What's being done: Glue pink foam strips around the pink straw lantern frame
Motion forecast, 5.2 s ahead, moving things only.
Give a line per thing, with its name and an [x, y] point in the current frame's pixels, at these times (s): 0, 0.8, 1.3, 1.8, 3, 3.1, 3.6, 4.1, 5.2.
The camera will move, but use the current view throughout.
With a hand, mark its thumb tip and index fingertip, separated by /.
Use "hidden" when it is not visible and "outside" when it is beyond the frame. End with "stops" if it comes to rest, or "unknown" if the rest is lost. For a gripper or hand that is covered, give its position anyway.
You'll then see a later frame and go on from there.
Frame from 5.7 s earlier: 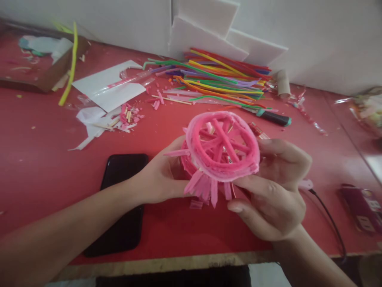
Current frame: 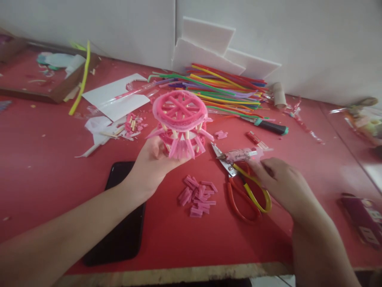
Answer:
pink straw lantern frame: [180, 123] [185, 125] [191, 129] [197, 137] [202, 140] [203, 140] [197, 135] [200, 138] [201, 140]
small pink foam strip: hidden hidden [222, 181] [219, 163] [220, 161] [220, 162] [219, 155] [221, 159] [222, 163]
left hand: [194, 154]/[191, 142] [201, 158]/[194, 149] [203, 167]/[190, 138] [201, 174]/[186, 132] [206, 176]/[191, 134] [207, 176]/[191, 133] [205, 175]/[200, 143] [206, 181]/[208, 146] [206, 187]/[209, 152]
right hand: [249, 162]/[262, 177] [221, 184]/[222, 191] [231, 180]/[230, 186] [225, 160]/[221, 165] [227, 161]/[225, 165] [227, 161]/[225, 165] [228, 164]/[219, 163] [229, 166]/[218, 171] [227, 172]/[221, 174]

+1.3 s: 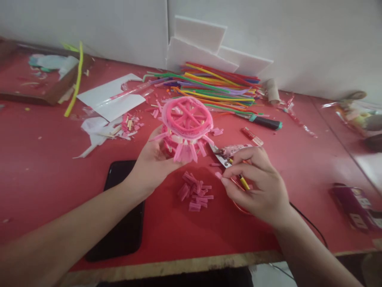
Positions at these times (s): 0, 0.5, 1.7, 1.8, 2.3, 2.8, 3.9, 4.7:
pink straw lantern frame: [186, 127] [192, 134] [198, 137] [198, 137] [192, 132] [195, 135] [196, 137] [198, 140]
small pink foam strip: [218, 175] [214, 158] [215, 157] [216, 157] [214, 150] [215, 154] [217, 157] [218, 159]
left hand: [199, 163]/[186, 136] [198, 170]/[182, 130] [203, 171]/[187, 131] [203, 171]/[187, 131] [201, 170]/[196, 140] [202, 176]/[203, 142] [202, 182]/[204, 148] [207, 182]/[208, 150]
right hand: [227, 175]/[226, 180] [220, 156]/[217, 160] [222, 156]/[221, 160] [222, 156]/[220, 160] [223, 159]/[214, 158] [223, 161]/[213, 165] [222, 166]/[216, 168] [226, 174]/[217, 165]

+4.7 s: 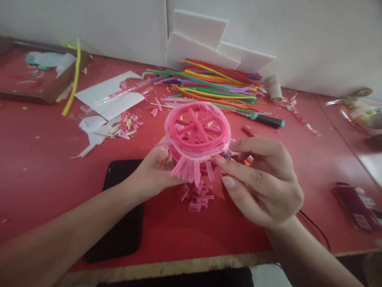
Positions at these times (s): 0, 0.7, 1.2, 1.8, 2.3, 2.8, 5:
pink hot glue gun: [240, 155] [240, 155] [240, 155] [240, 155] [240, 155] [240, 155] [257, 196]
right hand: [226, 174]/[217, 165] [234, 168]/[217, 164] [233, 177]/[226, 164] [232, 179]/[234, 198] [230, 168]/[224, 176] [228, 172]/[225, 176] [239, 181]/[232, 179]

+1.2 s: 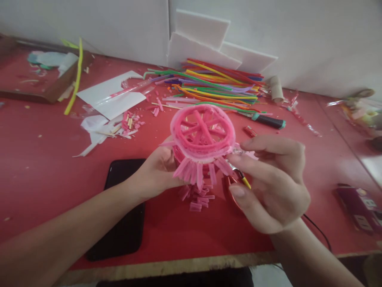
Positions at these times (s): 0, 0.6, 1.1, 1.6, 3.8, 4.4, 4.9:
pink straw lantern frame: [202, 140] [198, 138] [197, 138] [198, 139] hidden [175, 132] [172, 127]
pink hot glue gun: [245, 154] [245, 154] [245, 154] [245, 154] [258, 197] [257, 195] [256, 192]
left hand: [209, 186]/[211, 156] [207, 184]/[206, 152] [205, 182]/[205, 147] [206, 184]/[206, 151] unknown
right hand: [235, 177]/[228, 164] [233, 179]/[236, 198] [231, 168]/[225, 176] [230, 172]/[227, 176] [240, 181]/[233, 179] [242, 181]/[237, 182] [243, 184]/[239, 182]

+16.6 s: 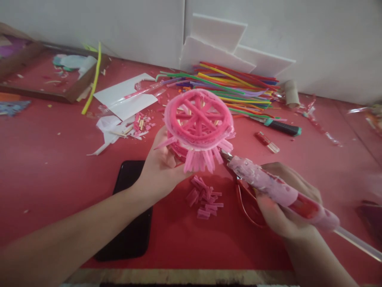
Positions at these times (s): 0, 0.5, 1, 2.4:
pink straw lantern frame: [198, 128] [186, 121] [187, 121] [199, 145]
pink hot glue gun: [279, 191] [274, 171] [270, 155] [270, 155]
left hand: [213, 168]/[196, 154] [208, 158]/[195, 136] [207, 154]/[190, 130] [199, 153]/[189, 135]

